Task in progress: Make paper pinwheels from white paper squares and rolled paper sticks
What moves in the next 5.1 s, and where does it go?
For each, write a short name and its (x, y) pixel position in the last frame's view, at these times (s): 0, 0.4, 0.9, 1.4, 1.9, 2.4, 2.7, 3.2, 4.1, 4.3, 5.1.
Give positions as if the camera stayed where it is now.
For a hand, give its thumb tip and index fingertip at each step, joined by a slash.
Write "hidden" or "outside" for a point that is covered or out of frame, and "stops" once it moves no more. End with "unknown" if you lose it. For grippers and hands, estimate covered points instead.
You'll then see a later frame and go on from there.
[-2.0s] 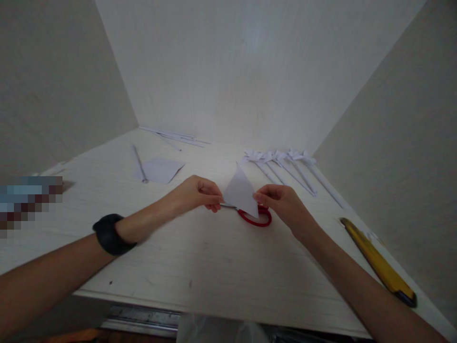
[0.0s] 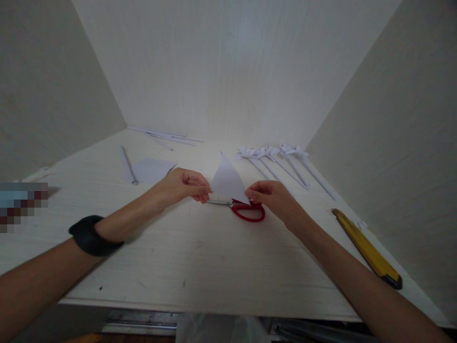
white paper square: (228, 181) (228, 181) (227, 178) (226, 177) (227, 178) (225, 176) (226, 175) (225, 175) (238, 200) stops
left hand: (213, 191)/(210, 194) (213, 191)/(210, 194) (211, 188)/(209, 190) (210, 187)/(209, 189) (210, 187)/(209, 189) (209, 186)/(208, 188) (209, 185)/(208, 187) (209, 185)/(208, 187) (223, 208)/(219, 211) stops

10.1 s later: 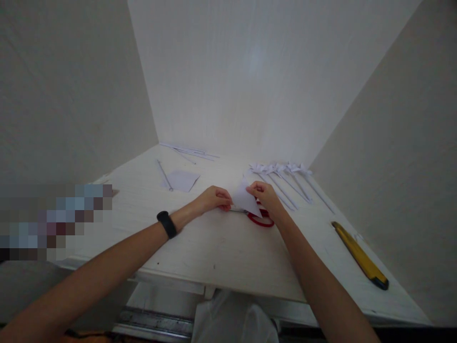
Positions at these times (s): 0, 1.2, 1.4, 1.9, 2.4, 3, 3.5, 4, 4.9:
white paper square: (244, 198) (248, 203) (249, 203) (249, 202) (250, 204) (252, 201) (252, 201) (245, 187) (245, 186)
left hand: (234, 204)/(232, 204) (237, 209)/(234, 209) (238, 208)/(234, 207) (238, 210)/(234, 209) (238, 210)/(234, 209) (236, 209)/(236, 212) (237, 207)/(236, 209) (234, 195)/(232, 196) (235, 196)/(232, 196)
right hand: (246, 188)/(251, 193) (248, 184)/(249, 187) (249, 183)/(252, 188) (251, 182)/(254, 185) (252, 181)/(253, 184) (252, 181)/(252, 183) (252, 179)/(252, 181) (249, 183)/(250, 184) (249, 184)/(250, 186)

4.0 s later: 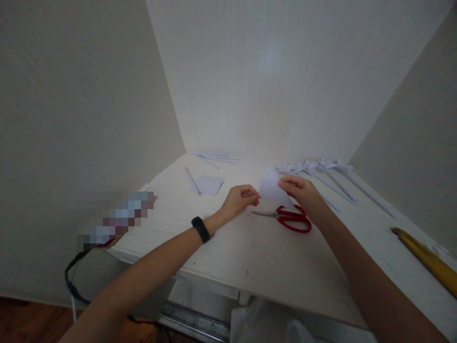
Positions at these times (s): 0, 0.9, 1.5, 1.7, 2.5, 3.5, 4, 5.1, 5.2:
white paper square: (273, 189) (273, 188) (275, 187) (273, 187) (269, 189) (261, 183) (259, 180) (264, 213) (263, 213)
left hand: (262, 198)/(260, 199) (262, 199)/(260, 199) (217, 175)/(221, 152) (61, 99)/(35, 33) (266, 194)/(262, 192) (258, 189)/(246, 194) (253, 189)/(253, 186) (264, 201)/(260, 199) (264, 201)/(261, 199)
right hand: (278, 184)/(279, 186) (278, 185)/(279, 187) (279, 183)/(280, 186) (277, 185)/(279, 189) (275, 186)/(276, 189) (272, 190)/(275, 192) (276, 189)/(275, 189) (268, 191)/(272, 195) (268, 191)/(272, 196)

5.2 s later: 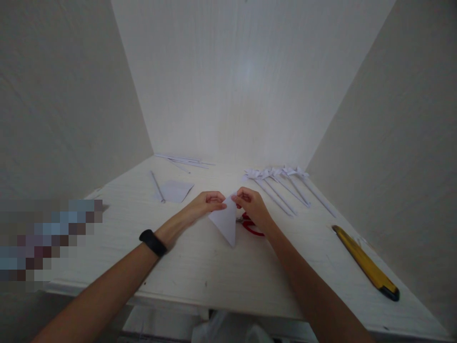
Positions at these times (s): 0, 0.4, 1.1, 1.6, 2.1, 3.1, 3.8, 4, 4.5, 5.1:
white paper square: (226, 219) (225, 222) (224, 219) (220, 218) (220, 214) (224, 207) (224, 210) (225, 212) (222, 195) (226, 198)
left hand: (228, 207)/(226, 205) (230, 209)/(225, 207) (229, 206)/(224, 205) (225, 197)/(220, 198) (222, 192)/(226, 194) (219, 188)/(219, 194) (219, 196)/(222, 194) (224, 196)/(222, 195) (217, 188)/(214, 188) (225, 198)/(225, 190)
right hand: (232, 197)/(236, 202) (233, 196)/(235, 201) (234, 193)/(234, 198) (227, 201)/(230, 205) (226, 204)/(230, 208) (222, 204)/(220, 197) (229, 201)/(222, 197) (229, 199)/(222, 197) (230, 196)/(226, 195) (232, 196)/(232, 194)

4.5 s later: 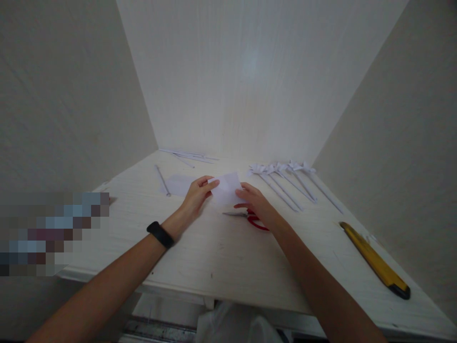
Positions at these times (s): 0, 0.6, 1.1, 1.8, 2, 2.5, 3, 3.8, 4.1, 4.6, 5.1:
white paper square: (226, 190) (231, 192) (232, 198) (230, 194) (231, 193) (231, 195) (230, 197) (226, 195) (227, 194) (227, 196) (220, 196)
left hand: (221, 182)/(219, 182) (229, 192)/(230, 184) (231, 196)/(230, 191) (229, 192)/(228, 189) (229, 191)/(229, 189) (229, 192)/(228, 191) (231, 194)/(231, 193) (229, 191)/(230, 191) (228, 189)/(230, 192) (232, 196)/(233, 193) (227, 193)/(228, 189)
right hand: (235, 190)/(231, 189) (236, 190)/(237, 188) (235, 193)/(237, 193) (238, 191)/(247, 180) (239, 188)/(245, 186) (239, 187)/(241, 187) (234, 192)/(236, 194) (232, 193)/(233, 194) (234, 194)/(236, 190) (234, 193)/(238, 196) (225, 200)/(221, 183)

